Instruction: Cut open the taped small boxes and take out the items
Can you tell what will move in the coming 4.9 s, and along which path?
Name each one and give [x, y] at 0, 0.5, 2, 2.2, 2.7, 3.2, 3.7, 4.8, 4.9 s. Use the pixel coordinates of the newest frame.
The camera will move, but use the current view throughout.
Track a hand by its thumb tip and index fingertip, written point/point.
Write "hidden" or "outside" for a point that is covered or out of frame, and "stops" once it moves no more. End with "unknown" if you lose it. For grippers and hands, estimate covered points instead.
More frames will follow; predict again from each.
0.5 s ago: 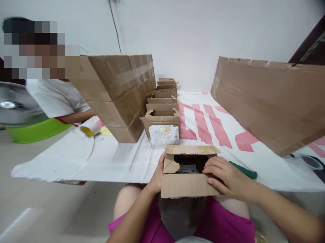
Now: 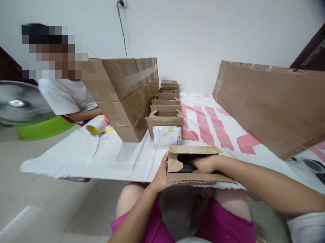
small taped cardboard box: [194, 169] hidden [180, 146] [180, 146] [180, 146] [176, 148] [179, 148] [179, 145] [181, 147]
green and white carton: [187, 167] [187, 164] [211, 182] [239, 172] [223, 127] [200, 174] [193, 168] [198, 169] [198, 169]
right hand: [192, 175]/[187, 167] [194, 167]/[188, 160] [211, 192]/[209, 173] [225, 179]/[226, 156] [215, 135]/[220, 122] [202, 179]/[199, 164] [196, 174]/[196, 160] [196, 172]/[201, 155] [195, 169]/[200, 153]

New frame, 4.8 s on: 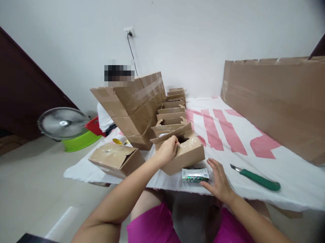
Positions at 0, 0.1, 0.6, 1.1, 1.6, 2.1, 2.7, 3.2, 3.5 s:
left hand: [177, 143]/[178, 145] [180, 146]/[181, 148] [173, 142]/[174, 144] [188, 176]/[190, 176] [175, 138]/[176, 133] [174, 146]/[176, 146] [177, 140]/[178, 140] [178, 138]/[179, 140] [179, 139]/[179, 142]
right hand: [201, 179]/[205, 161] [199, 176]/[202, 159] [193, 169]/[187, 157] [198, 172]/[194, 160] [198, 179]/[198, 181] [205, 172]/[197, 173] [200, 166]/[192, 166] [202, 172]/[194, 172] [202, 173]/[195, 173]

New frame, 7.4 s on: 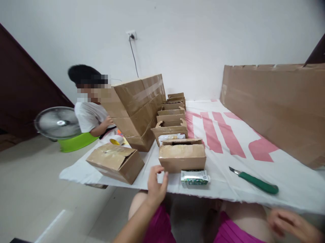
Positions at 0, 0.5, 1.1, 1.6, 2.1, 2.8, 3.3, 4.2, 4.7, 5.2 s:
small taped cardboard box: [182, 156] [182, 156] [182, 156] [182, 156] [167, 150] [167, 137] [169, 127] stops
green and white carton: [194, 178] [194, 179] [187, 153] [190, 170] [174, 168] [173, 154] [173, 142] [169, 141] stops
small taped cardboard box: [115, 163] [115, 163] [115, 163] [115, 163] [115, 163] [115, 163] [115, 163] [115, 163] [115, 163] [173, 165]
left hand: [167, 172]/[165, 168] [182, 187]/[181, 172] [175, 160]/[171, 149] [179, 179]/[175, 168] [170, 175]/[162, 163] [170, 160]/[162, 148] [171, 146]/[163, 137] [175, 168]/[173, 158] unknown
right hand: [259, 206]/[262, 211] [206, 184]/[204, 172] [201, 160]/[202, 146] [203, 172]/[201, 162] [183, 174]/[182, 165] [185, 171]/[183, 167] [186, 172]/[183, 168] [185, 171]/[183, 171] [185, 172]/[183, 172] [199, 159]/[194, 154]

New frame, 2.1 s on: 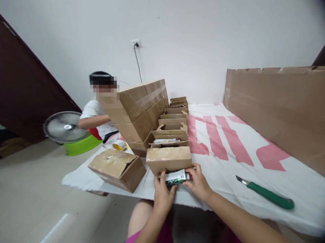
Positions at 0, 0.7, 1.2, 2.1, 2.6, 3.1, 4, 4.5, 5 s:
small taped cardboard box: [170, 159] [170, 144] [171, 133] stops
green and white carton: [176, 178] [175, 162] [176, 148] [172, 147] stops
green utility knife: [267, 193] [267, 193] [267, 193] [267, 193] [267, 193] [267, 193] [235, 158] [197, 166] [245, 159]
small taped cardboard box: [117, 170] [117, 170] [117, 170] [117, 170] [117, 170] [176, 173] [204, 172] [200, 172] [203, 172]
left hand: [172, 184]/[164, 171] [172, 168]/[164, 155] [173, 152]/[166, 142] [178, 176]/[176, 165] unknown
right hand: [186, 183]/[185, 173] [188, 180]/[186, 175] [189, 181]/[186, 176] [188, 180]/[186, 180] [188, 181]/[186, 181] [203, 167]/[197, 161] [240, 167]/[233, 156] [204, 169]/[199, 164] [253, 164]/[246, 158]

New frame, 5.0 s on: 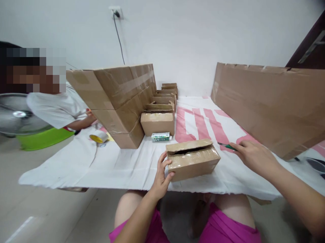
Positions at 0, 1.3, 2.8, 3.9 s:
green utility knife: [230, 146] [251, 176] stops
left hand: [172, 172]/[172, 161] [175, 165]/[178, 159] [176, 164]/[178, 157] [173, 163]/[177, 159]
right hand: [235, 150]/[230, 146] [199, 155]/[196, 151] [192, 154]/[192, 156] [196, 155]/[196, 146]

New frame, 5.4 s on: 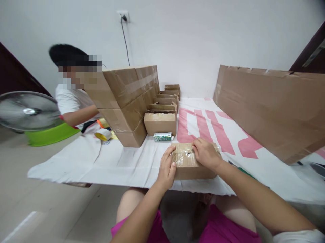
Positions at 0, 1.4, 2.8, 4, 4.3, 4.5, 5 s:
small taped cardboard box: [193, 161] [201, 167] [205, 171] [205, 167] [208, 167] [208, 173] [206, 170]
left hand: [174, 162]/[177, 149] [174, 169]/[179, 156] [177, 166]/[177, 157] [173, 173]/[177, 170] [181, 171]/[189, 169] [187, 188]/[195, 179] [186, 186]/[193, 181]
right hand: [195, 146]/[193, 147] [214, 156]/[210, 149] [214, 146]/[215, 148] [247, 155]/[244, 157] unknown

